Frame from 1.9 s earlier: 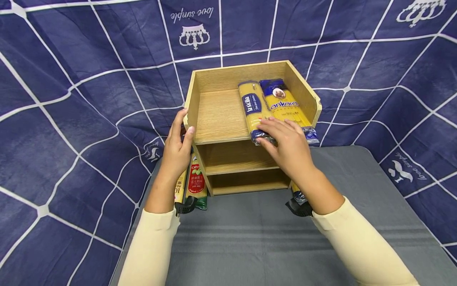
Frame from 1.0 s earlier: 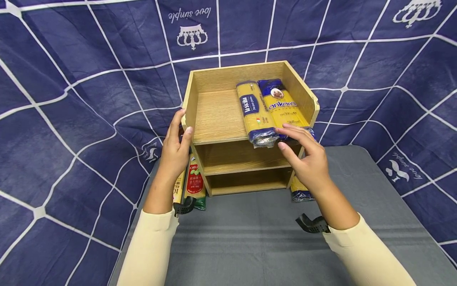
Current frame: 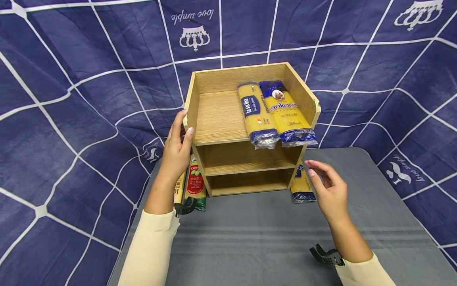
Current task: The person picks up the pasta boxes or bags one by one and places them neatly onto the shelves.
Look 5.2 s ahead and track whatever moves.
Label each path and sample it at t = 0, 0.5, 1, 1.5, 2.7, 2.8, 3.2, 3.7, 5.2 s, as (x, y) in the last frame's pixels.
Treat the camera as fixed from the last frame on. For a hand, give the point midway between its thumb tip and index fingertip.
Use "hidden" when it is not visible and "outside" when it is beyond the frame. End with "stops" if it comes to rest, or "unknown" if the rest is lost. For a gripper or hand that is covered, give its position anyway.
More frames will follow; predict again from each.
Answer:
right hand: (310, 168) (310, 180) (312, 194) (310, 195) (302, 196) (303, 197) (303, 198) (302, 193) (305, 192)

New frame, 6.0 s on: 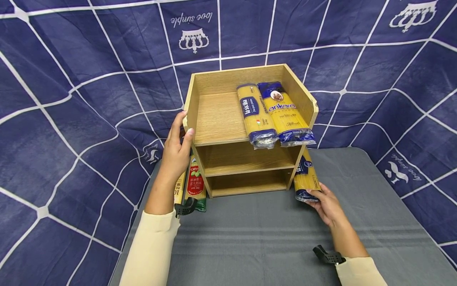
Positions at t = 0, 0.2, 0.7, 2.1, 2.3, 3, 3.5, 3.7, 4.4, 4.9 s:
La Sicilia spaghetti bag with dark navy label: (306, 175) (307, 173) (312, 164) (328, 137) (330, 134) (334, 121) (338, 112) (334, 109) (292, 117) (268, 127)
right hand: (309, 186) (311, 184) (318, 176) (338, 155) (340, 153) (351, 143) (355, 135) (351, 133) (313, 140) (288, 146)

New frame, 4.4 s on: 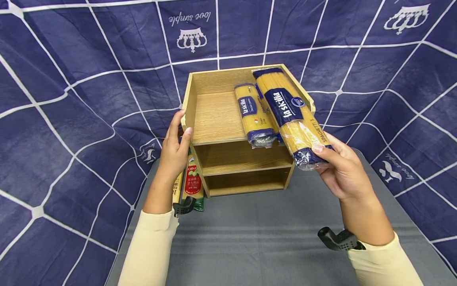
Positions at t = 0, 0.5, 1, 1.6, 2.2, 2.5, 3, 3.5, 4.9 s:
La Sicilia spaghetti bag with dark navy label: (290, 116) (267, 126) (242, 131) (233, 136) (231, 131) (231, 131) (231, 130) (228, 125) (228, 117)
right hand: (310, 139) (286, 145) (261, 149) (238, 153) (237, 156) (247, 160) (235, 159) (230, 151) (232, 140)

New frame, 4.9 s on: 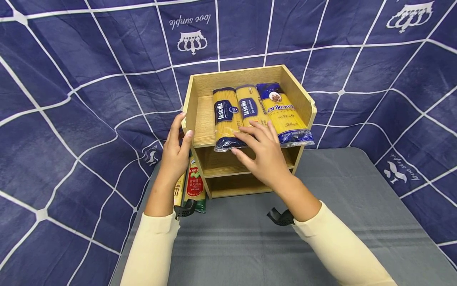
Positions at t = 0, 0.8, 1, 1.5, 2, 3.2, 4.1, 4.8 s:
left hand: (184, 121) (184, 121) (184, 121) (184, 121) (184, 121) (178, 124) (177, 159) (183, 177)
right hand: (232, 141) (289, 112) (299, 107) (307, 103) stops

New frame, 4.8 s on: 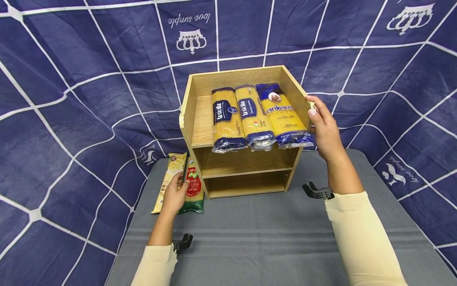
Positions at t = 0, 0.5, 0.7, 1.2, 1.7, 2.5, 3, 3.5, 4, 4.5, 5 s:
red and green Olivoila spaghetti bag: (193, 184) (193, 183) (193, 183) (193, 183) (195, 184) (196, 188) (196, 193) (196, 196) (196, 198) (195, 201) (195, 207)
left hand: (180, 177) (183, 187) (183, 190) (185, 194) (188, 198) (192, 204) (190, 206) (193, 209) (193, 210) (193, 213) (191, 221)

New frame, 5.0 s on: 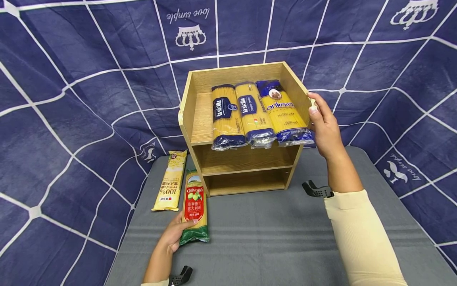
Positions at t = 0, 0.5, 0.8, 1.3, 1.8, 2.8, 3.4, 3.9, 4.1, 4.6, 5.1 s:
red and green Olivoila spaghetti bag: (194, 205) (192, 208) (189, 209) (187, 208) (181, 209) (168, 221) (180, 227) (189, 224) (194, 226) (200, 222) (203, 213)
left hand: (191, 218) (190, 223) (187, 223) (182, 224) (175, 228) (158, 245) (166, 251) (178, 247) (181, 250) (189, 244) (195, 234)

